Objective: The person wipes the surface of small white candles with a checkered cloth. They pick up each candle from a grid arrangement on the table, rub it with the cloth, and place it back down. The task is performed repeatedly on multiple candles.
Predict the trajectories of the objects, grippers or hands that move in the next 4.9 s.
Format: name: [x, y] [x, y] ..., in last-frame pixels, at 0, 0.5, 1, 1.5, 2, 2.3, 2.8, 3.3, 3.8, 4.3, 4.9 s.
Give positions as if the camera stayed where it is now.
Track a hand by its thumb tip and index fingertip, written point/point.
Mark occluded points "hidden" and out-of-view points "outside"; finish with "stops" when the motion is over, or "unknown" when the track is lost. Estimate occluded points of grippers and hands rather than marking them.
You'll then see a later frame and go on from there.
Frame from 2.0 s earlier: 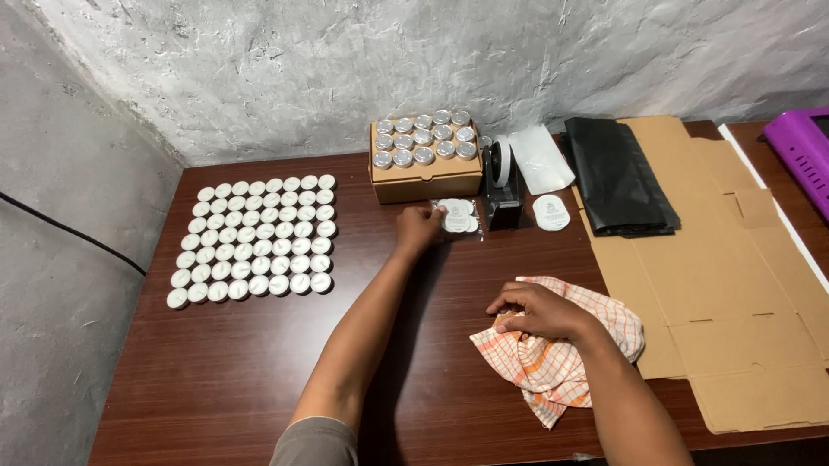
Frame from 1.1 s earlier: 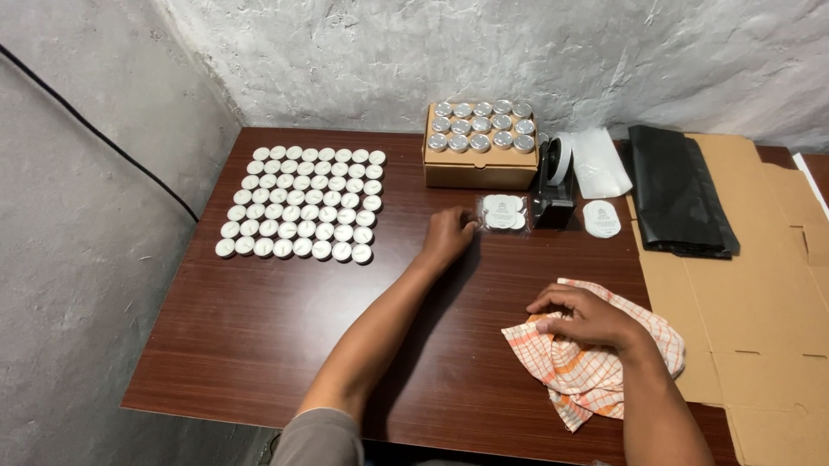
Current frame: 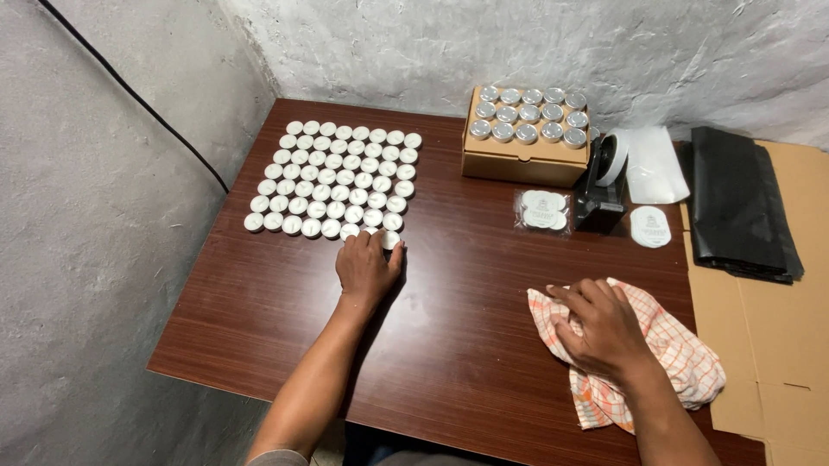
white tealight candle: [389, 239] [414, 258] [458, 285] [488, 295] [489, 296] [490, 297] [491, 299] [490, 297] [492, 297] [494, 297] [487, 290]
orange and white checkered cloth: [627, 352] [626, 347] [622, 348] [615, 347] [604, 339] [603, 340] stops
left hand: [401, 246]/[381, 235] [424, 266]/[408, 252] [465, 296]/[460, 275] [485, 306]/[485, 282] [495, 318]/[497, 292] [493, 319]/[493, 295] [497, 309]/[497, 286] [491, 304]/[485, 290] [497, 306]/[494, 287] [492, 304]/[488, 282] [490, 293]/[490, 279]
right hand: [554, 323]/[554, 297] [535, 323]/[535, 310] [527, 311]/[535, 304] [524, 314]/[524, 305] [506, 315]/[497, 301] [505, 314]/[498, 300] [507, 309]/[504, 293] [501, 312]/[499, 299] [501, 308]/[497, 296] [503, 302]/[500, 288] [500, 307]/[501, 290]

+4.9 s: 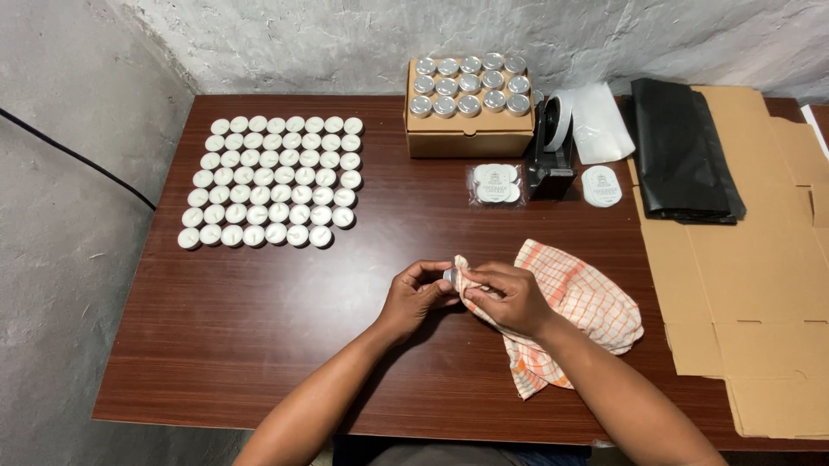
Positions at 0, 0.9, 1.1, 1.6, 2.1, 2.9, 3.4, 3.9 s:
left hand: [452, 280]/[451, 265] [461, 298]/[458, 273] [463, 298]/[461, 271] [456, 285]/[454, 260] [456, 285]/[450, 266] [466, 299]/[464, 275] [458, 289]/[453, 254] [452, 279]/[450, 263]

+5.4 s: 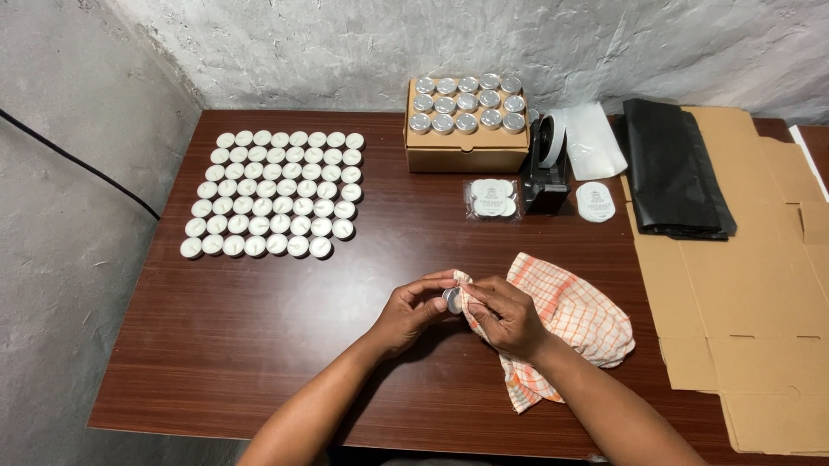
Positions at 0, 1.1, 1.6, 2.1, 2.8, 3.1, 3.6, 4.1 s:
left hand: [447, 300]/[453, 281] [461, 316]/[460, 292] [450, 302]/[454, 278] [449, 300]/[443, 283] [458, 313]/[458, 289] [452, 308]/[450, 273] [444, 294]/[448, 279] [457, 309]/[452, 286]
right hand: [467, 303]/[459, 285] [464, 314]/[455, 299] [468, 303]/[459, 285] [460, 310]/[456, 296] [467, 307]/[457, 295] [467, 303]/[460, 287] [460, 309]/[456, 291] [460, 318]/[453, 305]

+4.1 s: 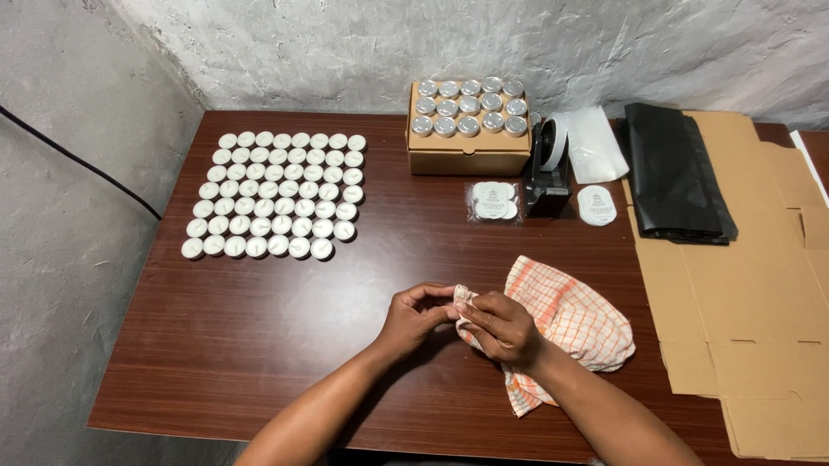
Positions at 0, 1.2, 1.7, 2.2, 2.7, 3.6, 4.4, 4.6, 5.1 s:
white tealight candle: hidden [439, 269] [467, 243] stops
white tealight candle: [321, 249] [321, 249] [321, 249] [321, 249] [323, 247] [339, 258] [444, 266] [463, 271] hidden
orange and white checkered cloth: [556, 328] [571, 325] [578, 327] [568, 321] [555, 311] [564, 319] [587, 321] [588, 322] [575, 319]
left hand: [459, 311]/[453, 288] [448, 281]/[435, 252] [475, 259]/[471, 222] [411, 261]/[400, 247] [340, 248]/[314, 249] [352, 265]/[329, 250] [448, 283]/[445, 254] [465, 288]/[463, 259] [471, 295]/[473, 263]
right hand: [462, 320]/[455, 307] [495, 276]/[497, 268] [501, 273]/[503, 265] [500, 275]/[500, 265] [497, 275]/[496, 265] [502, 270]/[504, 256] [515, 267]/[517, 249] [514, 269]/[520, 244] [481, 299]/[474, 287]

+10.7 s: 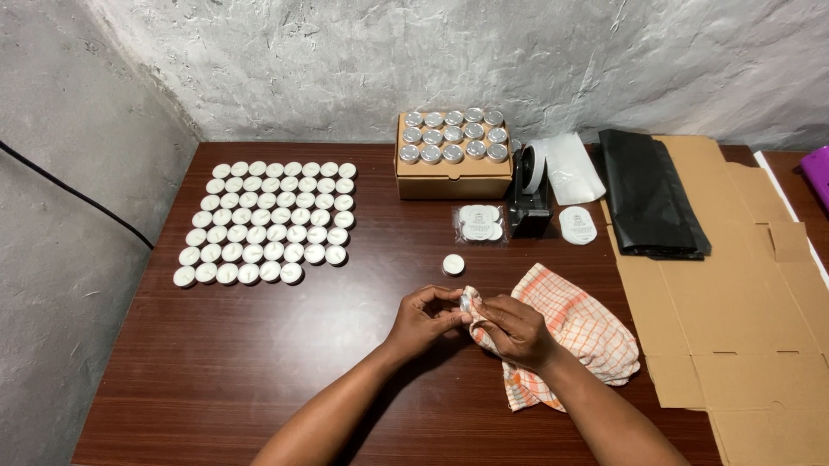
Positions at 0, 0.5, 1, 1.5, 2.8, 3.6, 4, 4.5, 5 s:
white tealight candle: hidden hidden [469, 308] [463, 298] [469, 310] [467, 302] [468, 305] [469, 310] [450, 282]
left hand: [470, 321]/[462, 293] [471, 325]/[467, 295] [471, 321]/[467, 292] [471, 314]/[460, 287] [469, 321]/[466, 287] [469, 314]/[461, 293] [468, 316]/[463, 292] [468, 320]/[469, 289] [454, 299]/[441, 266]

